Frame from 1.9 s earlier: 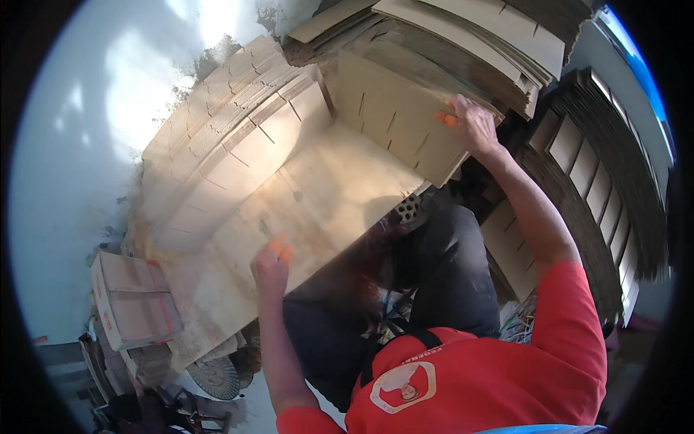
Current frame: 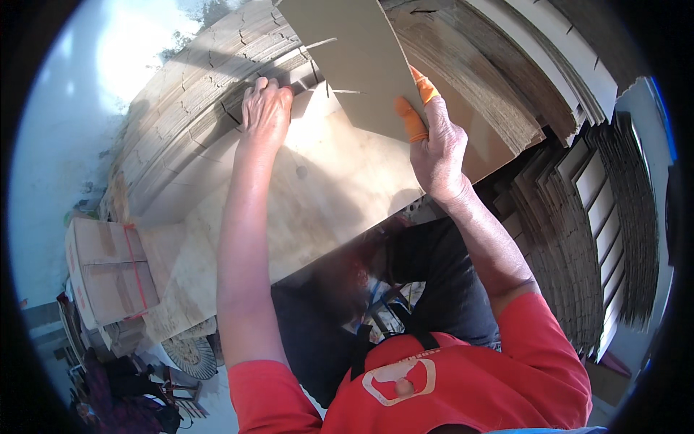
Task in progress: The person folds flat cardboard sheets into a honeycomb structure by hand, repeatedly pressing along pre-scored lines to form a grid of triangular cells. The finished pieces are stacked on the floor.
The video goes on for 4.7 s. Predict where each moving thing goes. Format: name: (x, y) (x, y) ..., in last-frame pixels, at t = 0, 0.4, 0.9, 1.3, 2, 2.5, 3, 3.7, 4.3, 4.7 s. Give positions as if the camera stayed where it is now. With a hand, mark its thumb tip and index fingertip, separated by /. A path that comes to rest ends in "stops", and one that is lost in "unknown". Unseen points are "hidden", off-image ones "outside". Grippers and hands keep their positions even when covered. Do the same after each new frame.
short slotted cardboard sheet: (360, 63) (359, 65) (366, 69) (360, 69) (356, 62) (357, 69) (358, 71) (354, 88) (365, 85) (364, 84)
long slotted cardboard strip: (222, 157) (239, 183) (249, 185) (254, 183) (329, 194) (327, 197) (328, 201) (336, 216) (339, 229) (346, 221)
long slotted cardboard strip: hidden hidden (213, 157) (213, 157) (205, 157) (213, 150) (213, 153) (231, 169) (314, 183) (325, 167)
long slotted cardboard strip: hidden hidden hidden hidden hidden hidden hidden (203, 155) (203, 155) (217, 148)
left hand: (286, 101)/(285, 99) (293, 120)/(296, 120) (300, 131)/(305, 131) (317, 141)/(320, 142) (283, 96)/(267, 75) (271, 85)/(273, 83) (272, 89)/(274, 88) (295, 108)/(301, 107) (308, 117)/(295, 100) (283, 85)/(275, 68)
right hand: (405, 109)/(414, 69) (409, 117)/(419, 78) (420, 128)/(427, 95) (416, 140)/(416, 107) (413, 160)/(410, 122) (415, 162)/(416, 111) (417, 162)/(416, 111) (417, 173)/(410, 134) (422, 185)/(419, 142) (422, 187)/(419, 146)

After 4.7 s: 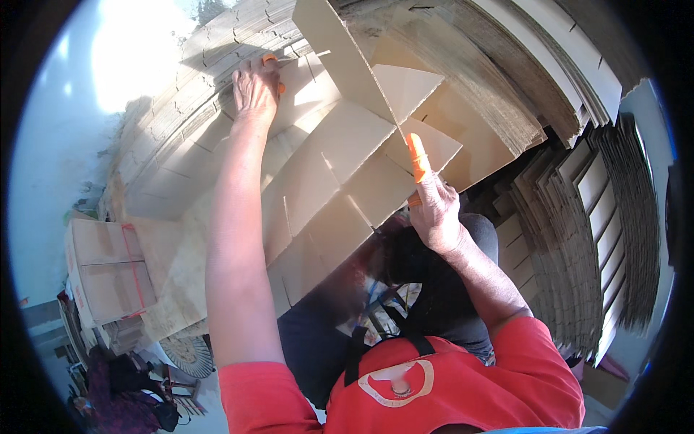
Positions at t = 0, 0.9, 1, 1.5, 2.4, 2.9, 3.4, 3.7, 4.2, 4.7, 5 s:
short slotted cardboard sheet: (358, 81) (358, 107) (358, 109) (372, 140) (327, 146) stops
long slotted cardboard strip: (338, 222) (335, 233) (335, 234) (343, 246) (300, 249) (291, 264) (300, 270) (301, 275) (294, 277) stops
long slotted cardboard strip: (314, 168) (312, 197) (311, 201) (317, 220) (256, 273) stops
long slotted cardboard strip: (211, 146) (213, 174) (214, 176) (240, 199) (220, 263) (220, 263) (220, 263) (220, 263) (215, 206) (221, 198) (215, 210)
short slotted cardboard sheet: hidden (445, 121) (445, 121) (445, 121) (434, 110) (442, 102) (355, 162) (349, 180) (329, 184) stops
left hand: (279, 82)/(270, 65) (281, 89)/(285, 89) (284, 91)/(287, 91) (297, 122)/(294, 120) (275, 258)/(260, 241) (295, 234)/(288, 222) (305, 233)/(301, 226) (309, 231)/(301, 221) (238, 161)/(236, 152) (235, 163)/(237, 162) (245, 156)/(236, 139)
right hand: (418, 187)/(414, 145) (421, 200)/(409, 160) (420, 200)/(409, 159) (438, 209)/(419, 170) (479, 120)/(488, 105) (514, 123)/(522, 93) (458, 162)/(470, 152) (431, 167)/(440, 155) (408, 176)/(371, 138) (383, 175)/(355, 153) (383, 181)/(352, 151)

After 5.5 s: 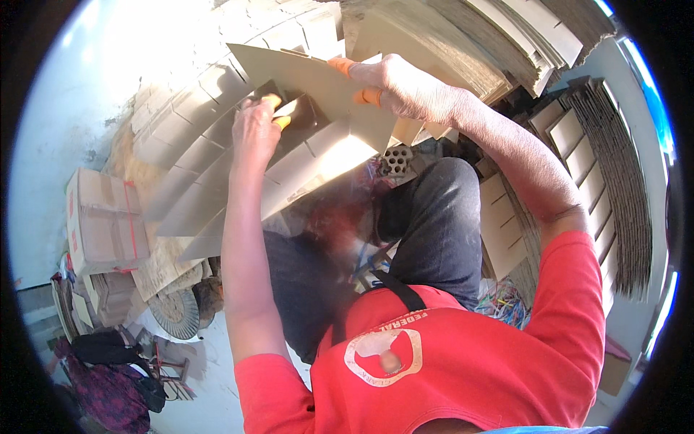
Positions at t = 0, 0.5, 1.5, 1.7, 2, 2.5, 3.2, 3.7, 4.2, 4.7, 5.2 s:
long slotted cardboard strip: (266, 136) (263, 137) (253, 144) (253, 144) (253, 144) (253, 144) (253, 144) (256, 132) (253, 143) stops
short slotted cardboard sheet: (317, 87) (313, 91) (322, 106) stops
short slotted cardboard sheet: (407, 49) (407, 49) (417, 67) (426, 38) (306, 77) (267, 116) (263, 123) (271, 118) (271, 119) (283, 133) (283, 133)
short slotted cardboard sheet: hidden hidden hidden hidden hidden (399, 59) (399, 59) (399, 59) (399, 59) (399, 59) (419, 60)
left hand: (282, 114)/(274, 107) (272, 117)/(273, 117) (251, 170)/(236, 158) (257, 176)/(242, 161) (280, 174)/(272, 159) (277, 168)/(273, 160) (275, 156)/(271, 147) (238, 145)/(237, 139) (210, 132)/(210, 122) (213, 129)/(218, 107) (215, 157)/(201, 132)
right hand: (365, 92)/(330, 65) (371, 112)/(341, 81) (458, 68)/(469, 55) (478, 51)/(488, 36) (397, 69)/(386, 18) (340, 93)/(318, 74) (324, 129)/(299, 110) (334, 147)/(324, 137) (345, 149)/(334, 140) (398, 91)/(389, 66) (453, 70)/(466, 58)

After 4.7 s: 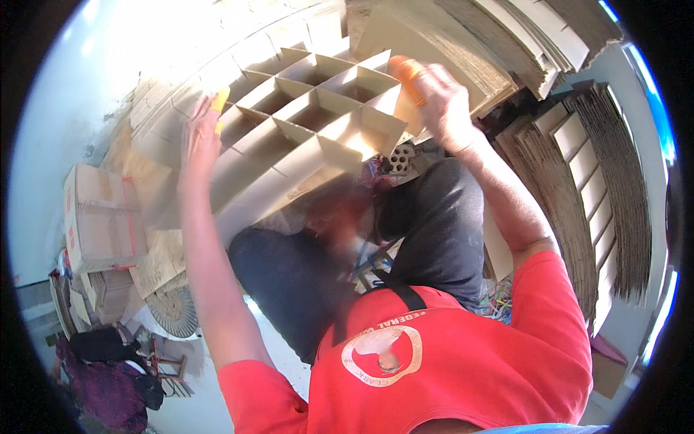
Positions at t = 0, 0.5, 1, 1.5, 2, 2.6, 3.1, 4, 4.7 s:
long slotted cardboard strip: (298, 168) (298, 168) (298, 168) (283, 187) (286, 184) (295, 169) (305, 155) (276, 187) (265, 191)
short slotted cardboard sheet: (412, 49) (427, 59) (453, 22) (225, 137) (233, 137) (248, 151) stops
short slotted cardboard sheet: hidden hidden (416, 63) (416, 63) (416, 63) (416, 63) (416, 63) (226, 123) (211, 161)
left hand: (214, 122)/(220, 100) (216, 152)/(202, 126) (228, 193)/(213, 179) (258, 187)/(252, 176) (254, 179)/(250, 168) (257, 176)/(254, 167) (239, 193)/(220, 174) (231, 199)/(225, 192) (229, 196)/(224, 191)
right hand: (406, 89)/(398, 64) (461, 70)/(473, 58) (492, 32)/(497, 14) (307, 115)/(279, 70) (290, 118)/(273, 97) (292, 169)/(273, 145) (457, 72)/(459, 52) (259, 111)/(231, 72) (219, 160)/(201, 148)

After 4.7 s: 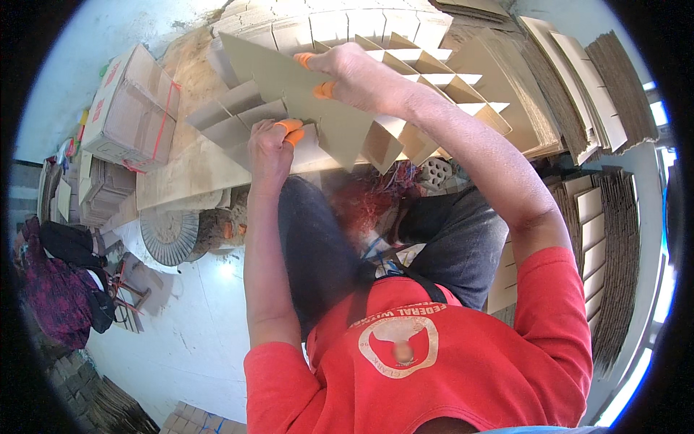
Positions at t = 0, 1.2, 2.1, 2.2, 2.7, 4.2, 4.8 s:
long slotted cardboard strip: (325, 146) (370, 125) (370, 125) (370, 125) (341, 147) (350, 125) (351, 137)
long slotted cardboard strip: (330, 91) (330, 91) (330, 91) (330, 91) (330, 91) (330, 91) (314, 76)
long slotted cardboard strip: (302, 70) (302, 70) (302, 70) (302, 70) (302, 70) (302, 70) (287, 64)
short slotted cardboard sheet: (396, 103) (396, 103) (396, 103) (396, 103) (396, 103) (396, 103) (383, 93)
short slotted cardboard sheet: (298, 92) (294, 109) (294, 109) (294, 109) (294, 109) (294, 109) (281, 105)
short slotted cardboard sheet: (499, 92) (497, 92) (529, 60) (480, 55) (255, 87) (244, 117) (247, 124)
left hand: (297, 133)/(296, 125) (272, 147)/(260, 120) (244, 155)/(230, 136) (247, 154)/(237, 138) (249, 152)/(244, 141) (253, 145)/(248, 135) (256, 148)/(237, 115)
right hand: (322, 89)/(308, 71) (516, 122)/(529, 110) (553, 71)/(559, 56) (519, 50)/(519, 20) (303, 94)/(289, 41) (293, 154)/(274, 134) (295, 123)/(300, 102)

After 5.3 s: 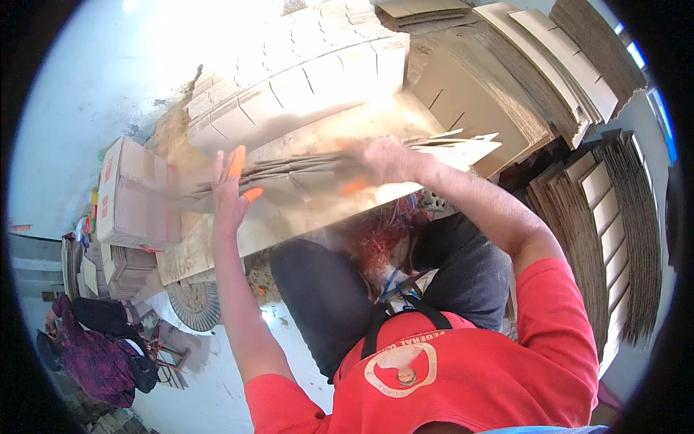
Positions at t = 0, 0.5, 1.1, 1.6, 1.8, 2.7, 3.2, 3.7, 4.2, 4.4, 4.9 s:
long slotted cardboard strip: (320, 187) (296, 204) (201, 242) stops
short slotted cardboard sheet: (472, 109) (472, 109) (472, 109) (465, 77) (472, 59) (433, 50) (417, 61) stops
long slotted cardboard strip: (298, 103) (298, 103) (298, 103) (298, 103) (298, 103) (290, 109) (312, 122) (374, 154) (374, 148) (376, 150) (383, 158)
long slotted cardboard strip: hidden hidden hidden hidden hidden hidden (324, 74) (324, 74) (305, 89) (311, 89) (313, 104)
left hand: (258, 189)/(242, 153) (249, 249)/(248, 230) (197, 267)/(191, 261) (243, 223)/(230, 222) (281, 139)/(267, 125) (344, 74)/(347, 73) (376, 102)/(380, 98) (378, 92)/(365, 68) (342, 64)/(343, 62) (347, 71)/(353, 68) (353, 81)/(360, 79)
right hand: (342, 177)/(352, 150) (376, 176)/(366, 136) (492, 122)/(499, 95) (513, 99)/(520, 81) (501, 88)/(515, 59) (450, 92)/(459, 61) (432, 109)/(432, 81) (437, 131)/(438, 100) (438, 134)/(443, 94) (438, 136)/(441, 94) (447, 143)/(445, 103)

